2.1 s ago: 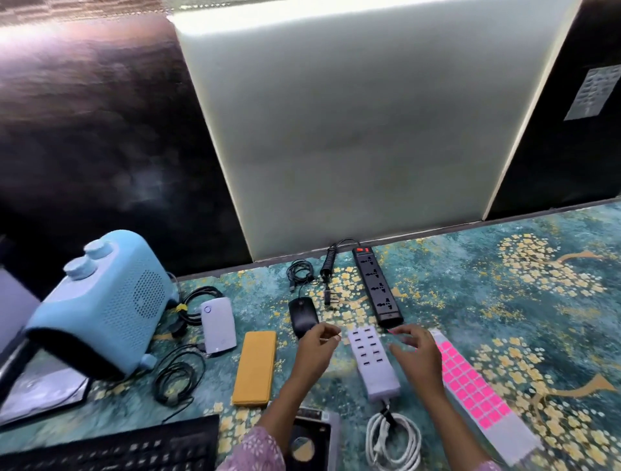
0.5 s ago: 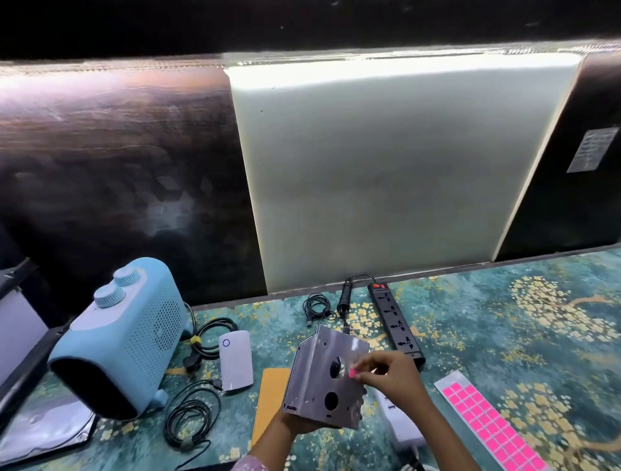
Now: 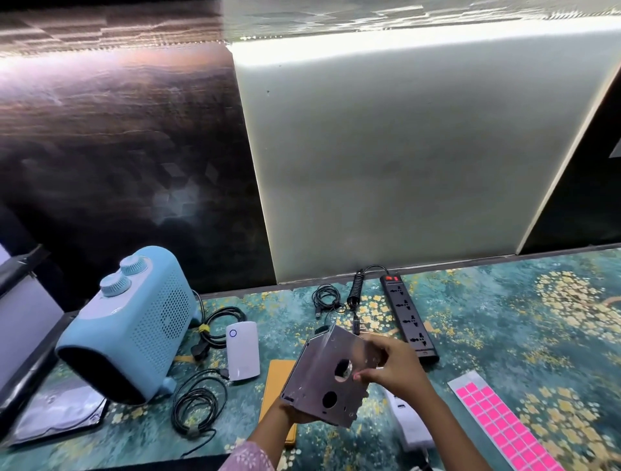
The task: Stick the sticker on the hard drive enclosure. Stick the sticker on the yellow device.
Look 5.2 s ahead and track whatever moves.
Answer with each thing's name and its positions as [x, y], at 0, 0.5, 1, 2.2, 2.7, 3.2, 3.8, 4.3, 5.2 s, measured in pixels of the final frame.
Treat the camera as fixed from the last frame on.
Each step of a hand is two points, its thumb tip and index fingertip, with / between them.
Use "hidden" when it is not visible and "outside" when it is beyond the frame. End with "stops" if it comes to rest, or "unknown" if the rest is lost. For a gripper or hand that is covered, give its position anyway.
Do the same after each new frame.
metal hard drive enclosure: [330, 377] [341, 427] outside [351, 468] stops
sheet of pink stickers: [506, 431] [506, 431] [506, 431] [468, 433] [457, 438] [477, 424] [461, 432] [455, 443] [479, 458]
left hand: [284, 462]/[286, 464] [338, 417]/[341, 416] [320, 432]/[328, 429] [428, 369]/[432, 382] [426, 372]/[442, 390] [434, 369]/[440, 376] [430, 375]/[433, 382] [425, 382]/[424, 386] [403, 370]/[410, 376]
right hand: [354, 383]/[350, 340] [385, 390]/[362, 382] [377, 428]/[366, 412] [452, 438]/[454, 408] [438, 385]/[434, 369] [448, 383]/[449, 377] [444, 386]/[440, 381] [437, 394]/[437, 394] [483, 399]/[497, 395]

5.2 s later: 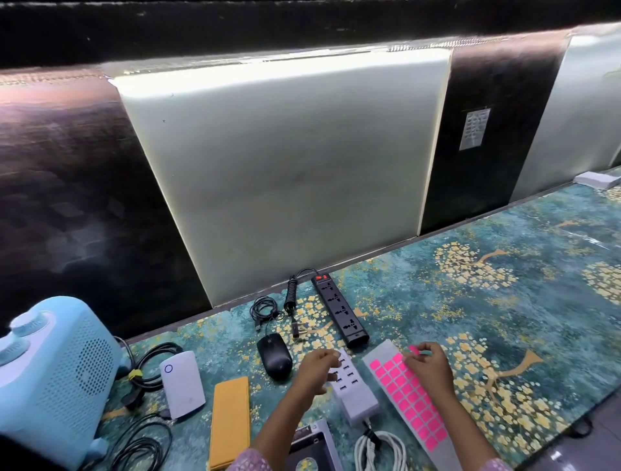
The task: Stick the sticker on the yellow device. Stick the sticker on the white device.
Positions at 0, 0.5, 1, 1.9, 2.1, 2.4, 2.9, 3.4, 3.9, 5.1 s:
sheet of pink stickers: [412, 403] [412, 403] [412, 403] [412, 403] [412, 403] [412, 403] [412, 403] [412, 403] [403, 401] [371, 370]
yellow power bank: [231, 422] [229, 416] [209, 409] [164, 432] [167, 432] [187, 427] [228, 403] [237, 398] [233, 400] [233, 400]
small pink sticker: [413, 350] [388, 341] [273, 358] [182, 413] [191, 411] [208, 410] hidden hidden hidden hidden
left hand: [336, 353]/[343, 356] [259, 396]/[226, 384] [228, 408]/[228, 399] [166, 377]/[210, 387] [169, 378]/[211, 387] [192, 374]/[218, 395] [245, 367]/[218, 392] [252, 369]/[209, 382] [273, 340]/[253, 335] [338, 338]/[339, 342]
right hand: [404, 359]/[413, 351] [384, 356]/[385, 343] [274, 362]/[272, 362] [178, 403]/[201, 373] [186, 408]/[209, 372] [229, 393]/[237, 375] [312, 368]/[311, 350] [378, 370]/[378, 353] [389, 380]/[394, 369] [337, 343]/[336, 334]

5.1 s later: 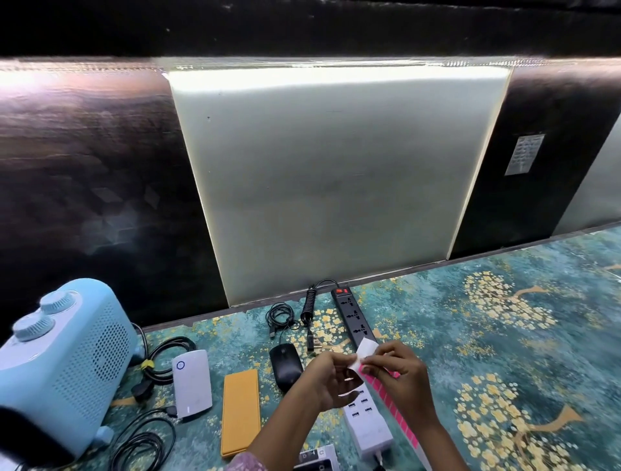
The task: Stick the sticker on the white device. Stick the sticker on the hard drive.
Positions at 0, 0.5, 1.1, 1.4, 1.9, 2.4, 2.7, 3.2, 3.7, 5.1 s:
sheet of pink stickers: [390, 403] [394, 406] [406, 398] [430, 417] [420, 394] [420, 394] [420, 394] [420, 394] [420, 394] [433, 418]
small pink sticker: hidden [367, 370] [413, 343] [436, 361] [358, 342] [212, 360] [184, 388] [186, 388] [191, 389] [193, 389]
left hand: [357, 362]/[358, 367] [362, 365]/[363, 371] [361, 342]/[365, 353] [335, 354]/[339, 360] [222, 351]/[221, 345] [176, 376]/[186, 350] [179, 382]/[185, 347] [180, 379]/[184, 347] [178, 381]/[185, 348] [320, 375]/[333, 362]
right hand: [358, 369]/[358, 360] [364, 372]/[364, 366] [397, 368]/[412, 346] [421, 385]/[437, 365] [351, 359]/[356, 345] [211, 365]/[210, 366] [183, 389]/[183, 385] [192, 385]/[190, 385] [188, 387]/[207, 360] [423, 416]/[440, 402]

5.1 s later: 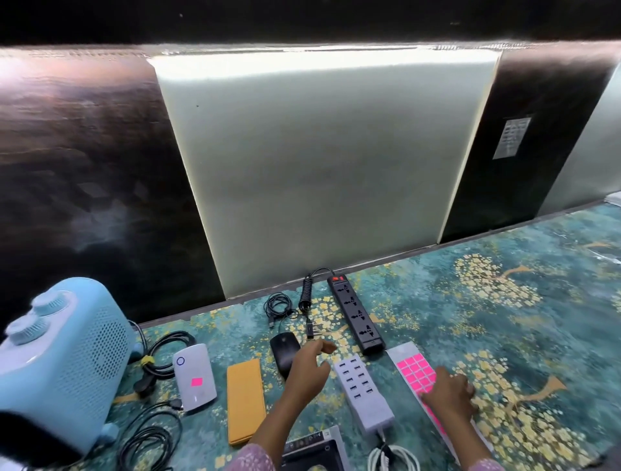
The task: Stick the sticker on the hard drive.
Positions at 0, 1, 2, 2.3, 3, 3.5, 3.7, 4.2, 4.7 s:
sheet of pink stickers: [430, 394] [393, 371] [418, 379] [414, 383] [429, 395] stops
small pink sticker: hidden hidden [434, 330] [430, 337] [287, 379] [174, 412] [121, 427] [39, 467] outside
left hand: [323, 361]/[334, 347] [376, 338]/[384, 347] [399, 336]/[399, 346] [393, 335]/[399, 343] [307, 354]/[309, 344] [125, 415]/[122, 409] [51, 462]/[42, 459] outside outside
right hand: [421, 393]/[437, 380] [392, 351]/[383, 335] [427, 338]/[431, 331] [415, 361]/[422, 334] [381, 360]/[387, 343] [175, 407]/[177, 391] [114, 459]/[113, 445] outside outside

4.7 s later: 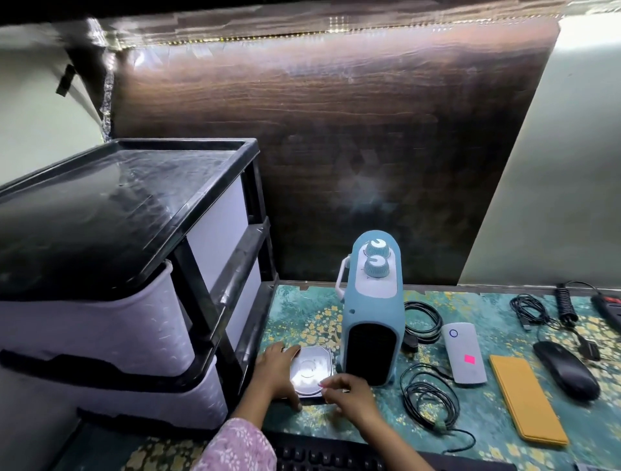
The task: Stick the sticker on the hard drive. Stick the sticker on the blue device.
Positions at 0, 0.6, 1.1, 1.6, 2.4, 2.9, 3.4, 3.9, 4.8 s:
left hand: [303, 404]/[295, 339] [306, 412]/[299, 348] [305, 413]/[299, 350] [304, 398]/[303, 350] [580, 403]/[604, 392] outside outside outside outside
right hand: [321, 394]/[320, 391] [314, 389]/[317, 387] [308, 384]/[326, 389] [342, 395]/[353, 405] outside outside outside outside outside

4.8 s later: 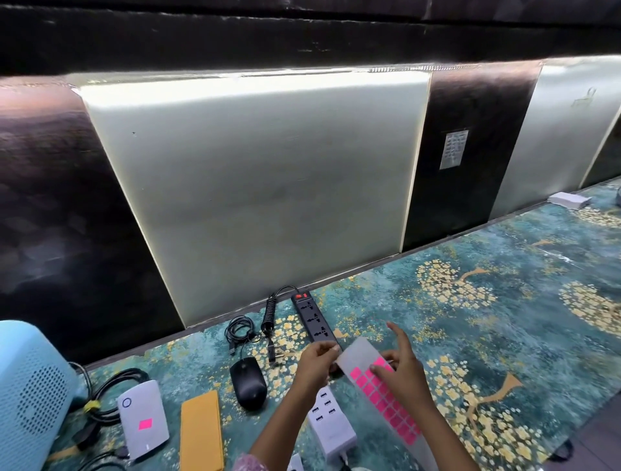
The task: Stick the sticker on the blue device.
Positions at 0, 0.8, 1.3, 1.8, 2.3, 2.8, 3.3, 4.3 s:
sheet of pink stickers: [386, 400] [355, 403] [355, 403] [355, 403] hidden hidden hidden hidden
blue fan heater: [27, 398] [27, 398] [27, 398] outside outside outside outside outside
small pink sticker: [390, 324] [263, 352] [43, 431] [15, 457] outside outside outside hidden
left hand: [334, 349]/[337, 350] [144, 404]/[137, 391] outside outside outside outside outside outside
right hand: [373, 368]/[385, 322] [254, 387]/[254, 355] [48, 458]/[23, 440] [20, 460]/outside outside outside outside [6, 413]/outside

